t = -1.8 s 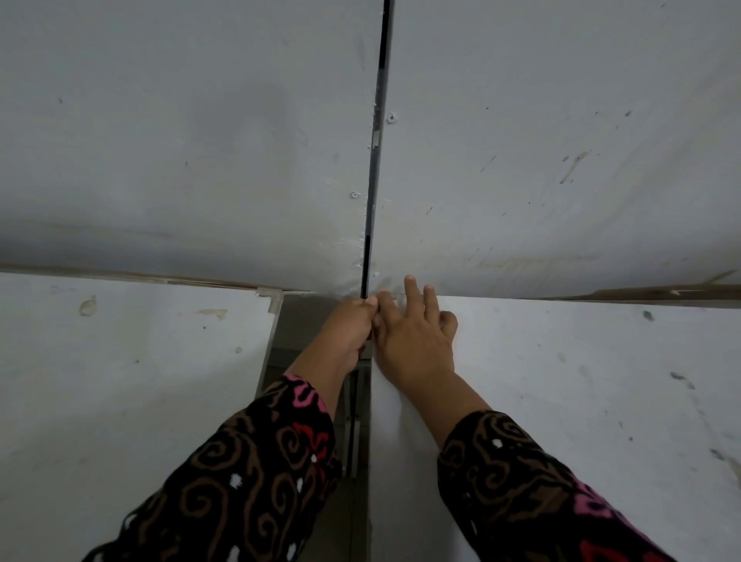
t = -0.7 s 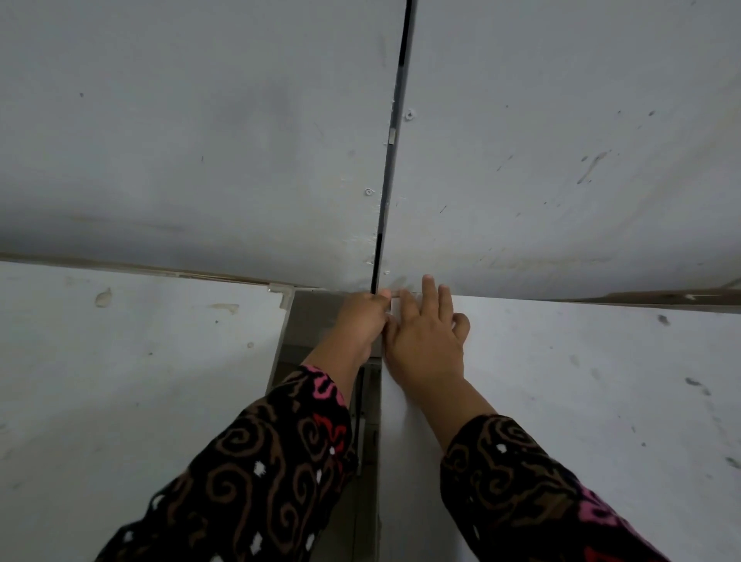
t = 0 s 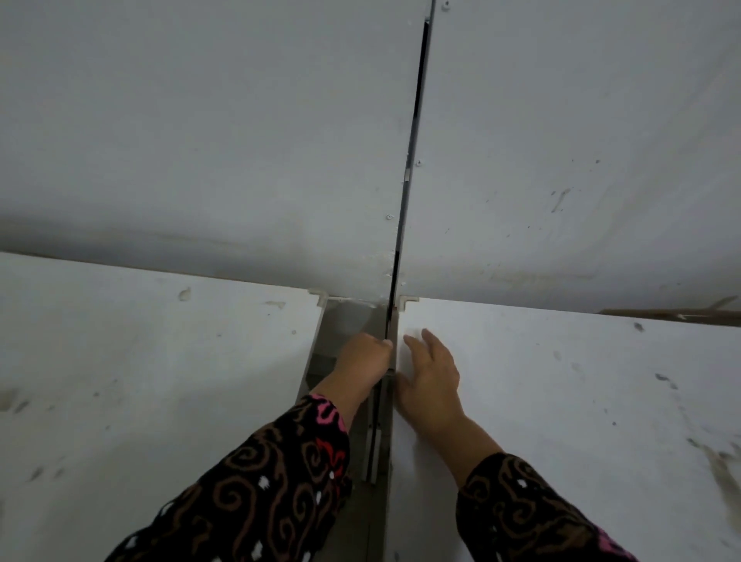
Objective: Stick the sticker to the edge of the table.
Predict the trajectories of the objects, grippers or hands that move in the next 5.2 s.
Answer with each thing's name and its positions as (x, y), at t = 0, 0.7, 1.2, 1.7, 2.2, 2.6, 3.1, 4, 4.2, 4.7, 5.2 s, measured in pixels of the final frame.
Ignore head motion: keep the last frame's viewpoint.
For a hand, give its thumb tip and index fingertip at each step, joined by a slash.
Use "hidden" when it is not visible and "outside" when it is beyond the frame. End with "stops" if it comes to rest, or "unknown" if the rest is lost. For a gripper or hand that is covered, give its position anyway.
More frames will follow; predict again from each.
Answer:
left hand: (390, 341)/(387, 352) (322, 496)/(331, 497) outside outside outside outside outside outside outside outside outside
right hand: (395, 369)/(408, 331) (336, 509)/(341, 449) outside outside outside outside outside outside outside outside outside

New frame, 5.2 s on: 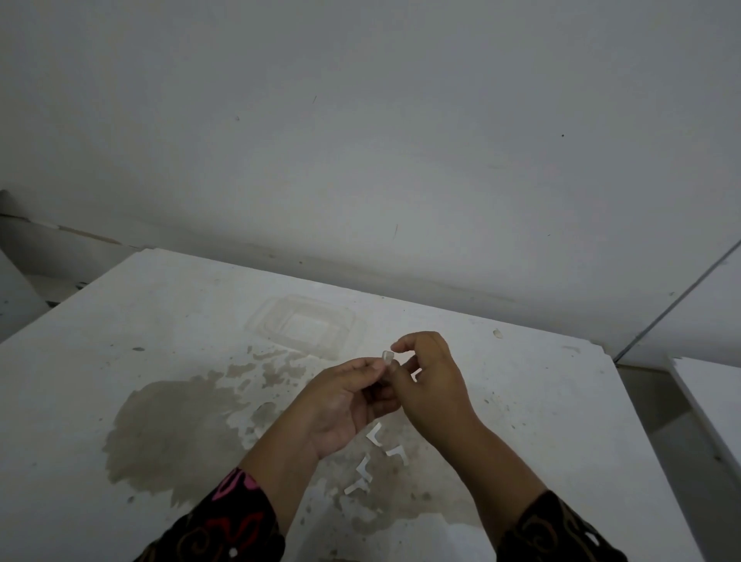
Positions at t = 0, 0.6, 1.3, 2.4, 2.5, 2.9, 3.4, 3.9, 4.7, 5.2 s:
clear L-shaped corner guard sticker: (388, 359) (386, 367) (370, 373) (528, 423) (582, 443) outside outside outside outside outside
left hand: (387, 365)/(400, 373) (380, 364)/(400, 369) (368, 365)/(383, 371) (526, 417)/(524, 413) (581, 443)/(577, 434) outside outside outside outside outside
right hand: (386, 356)/(389, 351) (392, 365)/(394, 371) (416, 390)/(414, 394) (547, 432)/(536, 420) (606, 458)/(596, 446) outside outside outside unknown

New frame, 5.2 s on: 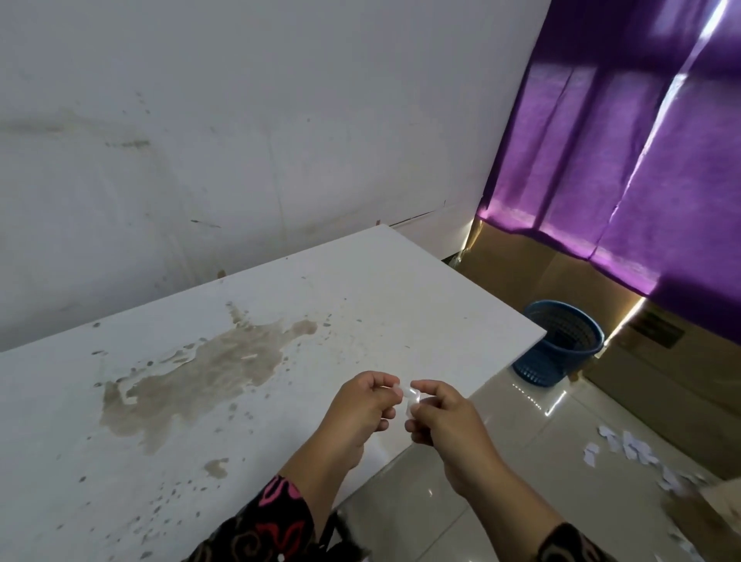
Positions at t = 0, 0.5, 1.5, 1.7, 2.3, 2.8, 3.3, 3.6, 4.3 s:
clear L-shaped corner guard sticker: (411, 399) (467, 320) (482, 232) (471, 225) (457, 209) (401, 217) (383, 222) stops
left hand: (396, 390)/(399, 383) (456, 311)/(455, 307) (479, 232)/(477, 230) (473, 224)/(466, 224) (460, 215)/(449, 203) (401, 218)/(395, 213) (379, 221)/(375, 224) (376, 223)/(372, 226) (374, 226)/(374, 229)
right hand: (415, 407)/(409, 386) (474, 319)/(467, 308) (485, 229)/(484, 234) (472, 224)/(473, 227) (461, 211)/(458, 208) (405, 217)/(401, 215) (389, 225)/(386, 222) stops

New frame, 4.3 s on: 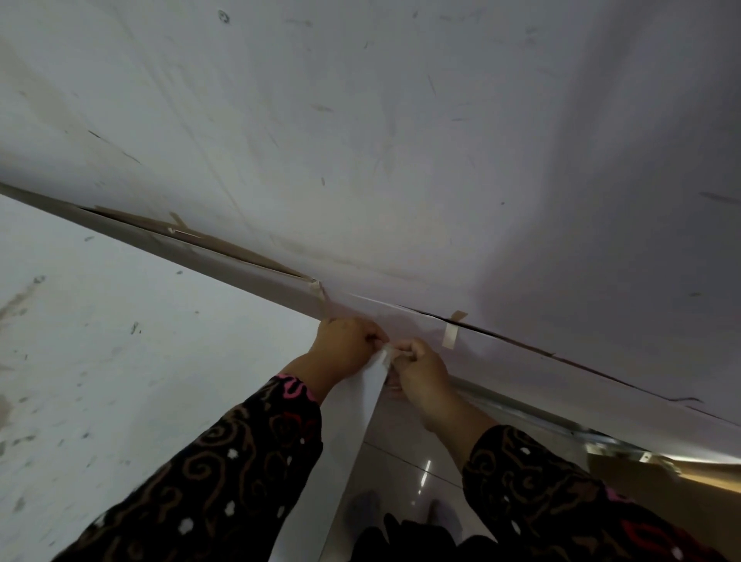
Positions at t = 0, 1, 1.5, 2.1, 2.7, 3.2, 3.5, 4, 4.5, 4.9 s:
left hand: (377, 335)/(386, 335) (388, 333)/(364, 344) (380, 330)/(366, 342) (379, 333)/(365, 344) (373, 329)/(378, 326) (376, 335)/(379, 326) (365, 332)/(380, 321) (371, 329)/(379, 322) (376, 336)/(387, 345) (371, 340)/(386, 341)
right hand: (393, 350)/(387, 350) (389, 359)/(374, 358) (383, 341)/(371, 361) (388, 343)/(371, 357) (371, 337)/(375, 358) (367, 339)/(376, 365) (383, 348)/(379, 364) stops

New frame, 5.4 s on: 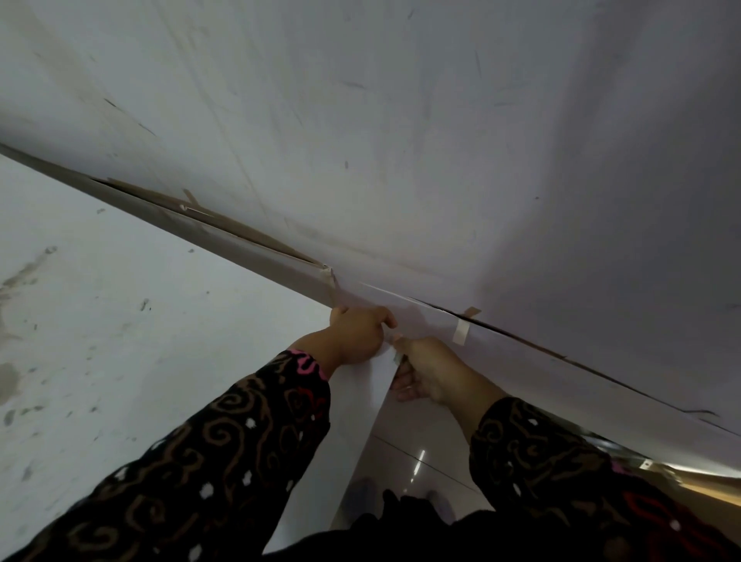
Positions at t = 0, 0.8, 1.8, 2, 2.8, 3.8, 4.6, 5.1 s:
left hand: (378, 326)/(393, 320) (383, 328)/(398, 330) (381, 326)/(392, 329) (382, 328)/(393, 329) (381, 328)/(389, 328) (397, 325)/(374, 334) (385, 328)/(378, 334) (337, 364)/(350, 341)
right hand: (388, 336)/(390, 364) (396, 337)/(394, 364) (387, 336)/(390, 364) (385, 333)/(393, 364) (384, 328)/(389, 364) (394, 357)/(387, 361) (394, 355)/(384, 356) (381, 385)/(402, 347)

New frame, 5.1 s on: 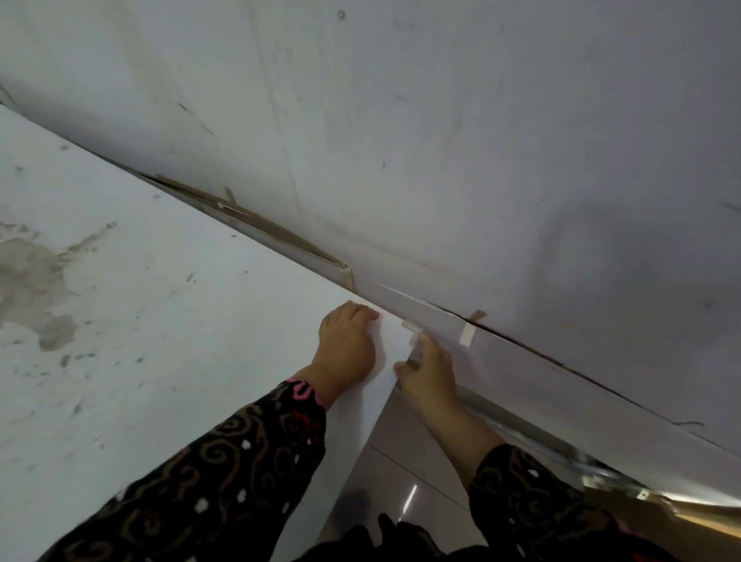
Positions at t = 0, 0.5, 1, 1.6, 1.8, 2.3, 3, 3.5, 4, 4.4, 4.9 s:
left hand: (359, 340)/(370, 324) (310, 455)/(314, 419) (217, 529)/(224, 485) outside outside outside outside outside outside outside outside
right hand: (397, 362)/(416, 332) (333, 493)/(346, 431) (228, 557)/(250, 485) outside outside outside outside outside outside outside outside

